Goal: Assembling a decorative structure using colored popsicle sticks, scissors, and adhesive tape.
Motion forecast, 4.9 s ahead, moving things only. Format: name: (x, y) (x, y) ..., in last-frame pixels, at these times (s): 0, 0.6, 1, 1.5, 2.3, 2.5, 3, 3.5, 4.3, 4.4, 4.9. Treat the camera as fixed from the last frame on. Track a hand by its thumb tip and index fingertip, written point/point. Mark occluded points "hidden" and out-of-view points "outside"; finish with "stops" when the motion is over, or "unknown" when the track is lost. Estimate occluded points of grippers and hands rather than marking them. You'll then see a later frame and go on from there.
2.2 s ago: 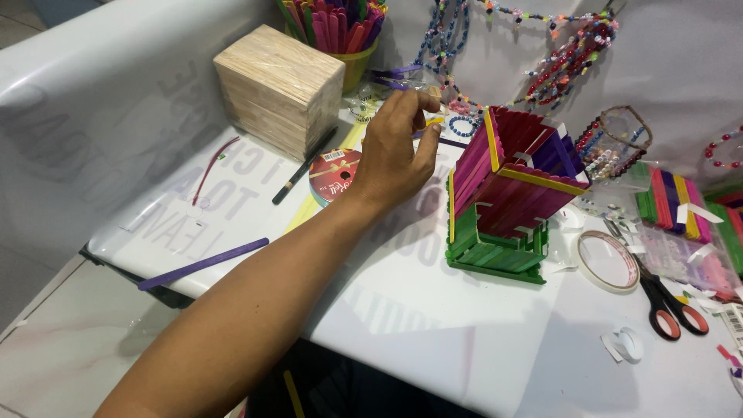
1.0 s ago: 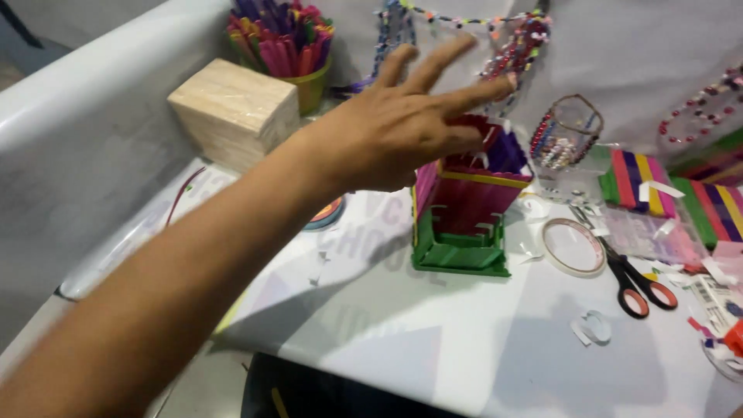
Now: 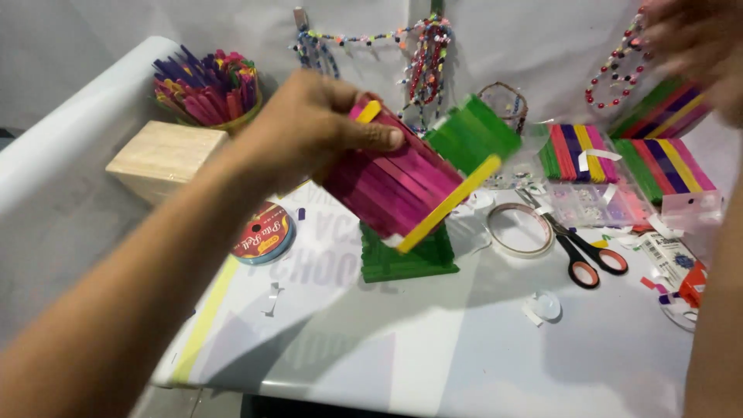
pink popsicle stick structure with yellow trim and green flap: (406, 174) (429, 195) (427, 222) (430, 229) (407, 207) (419, 222) (424, 230) (426, 232) (418, 227) stops
scissors with black and red handles: (569, 237) (569, 237) (569, 237) (568, 236) (566, 236) (566, 236) (581, 243) (606, 253) (613, 238) (615, 226) (556, 254)
left hand: (398, 143)/(392, 136) (408, 173)/(400, 170) (429, 209)/(429, 197) (431, 214)/(430, 200) (402, 195)/(394, 187) (416, 209)/(414, 196) (425, 215)/(421, 196) (428, 215)/(424, 197) (419, 211)/(413, 199) (417, 212)/(411, 198) (425, 215)/(421, 199)
right hand: outside/(615, 36) (478, 190)/(478, 205) (466, 215)/(473, 227) (515, 168)/(496, 205) (597, 272)/(619, 256) (591, 279)/(609, 262) (613, 275)/(623, 262) (638, 275)/(644, 271) (641, 273)/(604, 258) (628, 265)/(601, 241) (561, 286)/(531, 275)

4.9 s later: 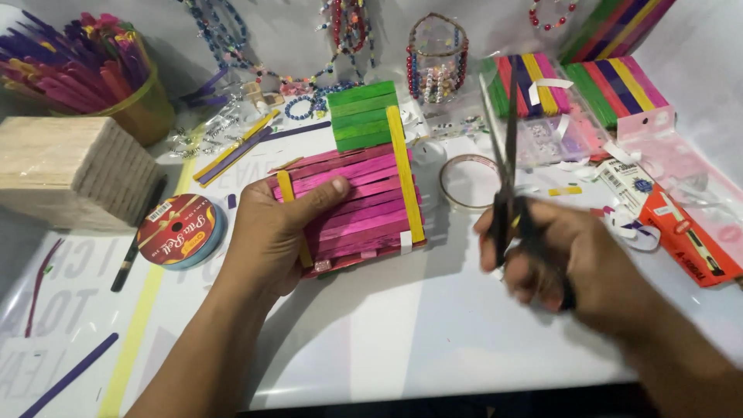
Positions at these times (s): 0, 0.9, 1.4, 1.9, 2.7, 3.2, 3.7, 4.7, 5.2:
pink popsicle stick structure with yellow trim and green flap: (352, 200) (344, 188) (341, 195) (330, 184) (337, 192) (341, 199) (347, 206) (351, 213) (354, 215)
scissors with black and red handles: (509, 203) (441, 269) (438, 272) (451, 297) (436, 291) (443, 288) (449, 289) (451, 296) (445, 299)
left hand: (349, 186)/(347, 166) (338, 180)/(333, 149) (335, 184)/(333, 156) (320, 171)/(319, 148) (327, 186)/(323, 158) (332, 192)/(329, 159) (337, 187)/(333, 159) (344, 198)/(341, 163) (345, 204)/(339, 165)
right hand: (513, 240)/(483, 232) (415, 336)/(429, 283) (411, 344)/(431, 273) (423, 375)/(429, 304) (402, 366)/(428, 289) (398, 372)/(433, 305) (413, 366)/(430, 312) (410, 379)/(434, 310) (401, 378)/(433, 321)

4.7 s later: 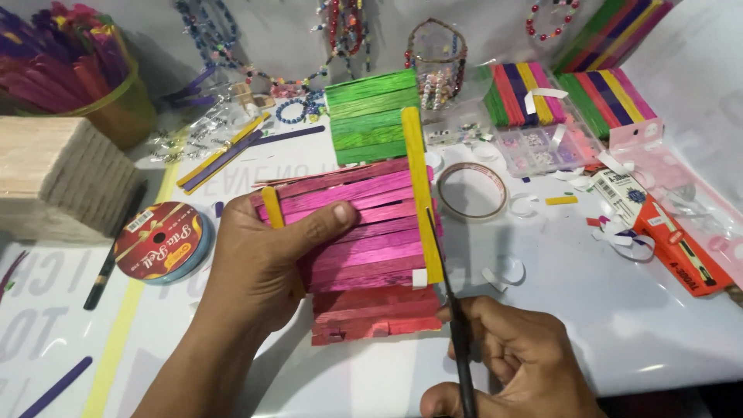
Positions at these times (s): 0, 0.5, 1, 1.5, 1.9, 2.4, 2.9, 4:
pink popsicle stick structure with yellow trim and green flap: (358, 230) (360, 231) (361, 234) (368, 242) (367, 237) (368, 242) (367, 242) (377, 243)
scissors with black and red handles: (454, 311) (450, 314) (453, 316) (456, 311) (472, 308) (461, 319) (459, 322) (473, 310)
left hand: (351, 215)/(345, 175) (352, 220)/(343, 178) (354, 222)/(346, 182) (363, 231)/(357, 191) (359, 225)/(355, 184) (365, 226)/(365, 192) (368, 230)/(365, 190) (342, 220)/(368, 226)
right hand: (416, 404)/(440, 329) (409, 404)/(439, 341) (405, 381)/(445, 332) (412, 389)/(432, 329) (448, 406)/(436, 330) (422, 414)/(441, 330) (413, 405)/(445, 333) (438, 402)/(453, 339)

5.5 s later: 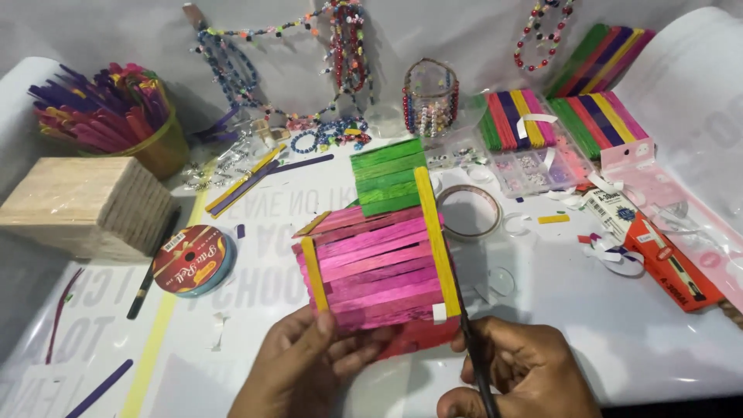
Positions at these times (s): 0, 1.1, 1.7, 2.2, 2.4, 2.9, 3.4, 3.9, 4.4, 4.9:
pink popsicle stick structure with yellow trim and green flap: (377, 261) (380, 265) (380, 262) (379, 263) (379, 263) (384, 274) (387, 272) (383, 273) (387, 277) (391, 277)
scissors with black and red handles: (467, 327) (462, 343) (464, 343) (465, 343) (465, 344) (472, 348) (476, 345) (472, 346) (477, 350) (479, 352)
left hand: (331, 317)/(366, 303) (380, 299)/(381, 280) (383, 302)/(381, 281) (382, 305)/(379, 285) (383, 306)/(382, 285) (389, 312)/(388, 292) (392, 311)/(391, 289) (394, 310)/(393, 289) (389, 309)/(391, 288) (395, 306)/(398, 287)
right hand: (441, 412)/(455, 356) (430, 415)/(448, 373) (432, 411)/(451, 377) outside/(454, 379) outside/(457, 383) outside/(449, 372) outside/(440, 379) outside/(448, 371) outside/(455, 368) outside/(449, 374)

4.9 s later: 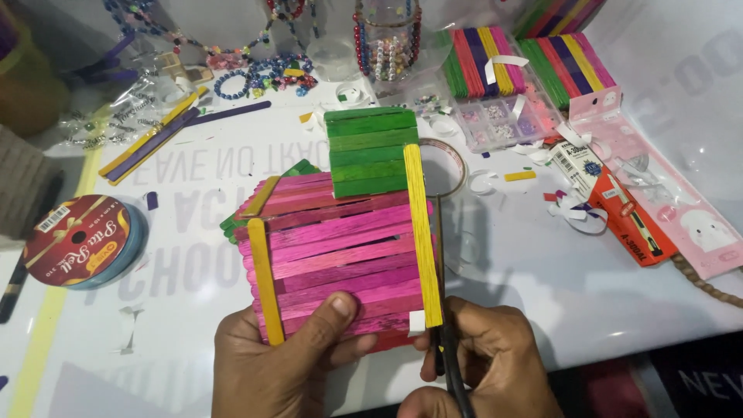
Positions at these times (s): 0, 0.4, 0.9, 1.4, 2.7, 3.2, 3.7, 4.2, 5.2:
pink popsicle stick structure with yellow trim and green flap: (342, 251) (339, 249) (339, 246) (343, 250) (340, 241) (349, 248) (348, 247) (352, 259) (355, 265)
scissors with black and red handles: (443, 325) (443, 325) (438, 323) (442, 322) (442, 327) (447, 324) (447, 324) (451, 331) (449, 342)
left hand: (349, 286)/(352, 261) (351, 284)/(356, 258) (351, 282)/(357, 259) (345, 279)/(352, 256) (344, 269)/(354, 246) (348, 278)/(359, 254) (348, 280)/(360, 258) (321, 227)/(340, 207) (374, 205)/(386, 188)
right hand: (395, 412)/(411, 351) (383, 415)/(402, 354) (396, 407)/(417, 350) (407, 398)/(427, 342) (412, 408)/(434, 356) (398, 417)/(425, 363) (390, 414)/(420, 364) (413, 410)/(439, 362) (429, 399)/(448, 341)

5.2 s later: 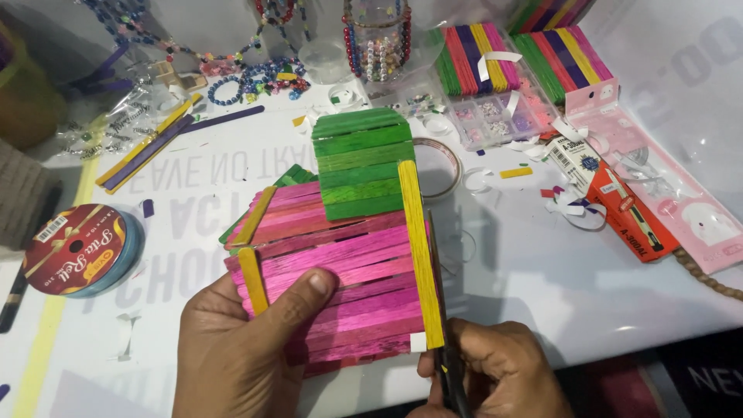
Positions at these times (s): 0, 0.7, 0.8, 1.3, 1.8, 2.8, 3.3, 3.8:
pink popsicle stick structure with yellow trim and green flap: (337, 267) (336, 265) (332, 265) (353, 275) (339, 269) (327, 281) (285, 280) (295, 250)
scissors with black and red handles: (442, 343) (441, 343) (439, 338) (456, 331) (469, 314) (550, 247) (527, 351) (511, 312)
left hand: (352, 207)/(368, 188) (374, 229)/(388, 208) (376, 229)/(391, 207) (375, 243)/(387, 222) (372, 238)/(385, 214) (310, 244)/(334, 223) (307, 249)/(326, 244) (322, 220)/(347, 213)
right hand: (422, 400)/(442, 341) (415, 394)/(433, 329) (422, 390)/(438, 324) (440, 376)/(452, 301) (464, 365)/(471, 285) (553, 368)/(509, 266) (571, 369)/(563, 374) (537, 325)/(529, 339)

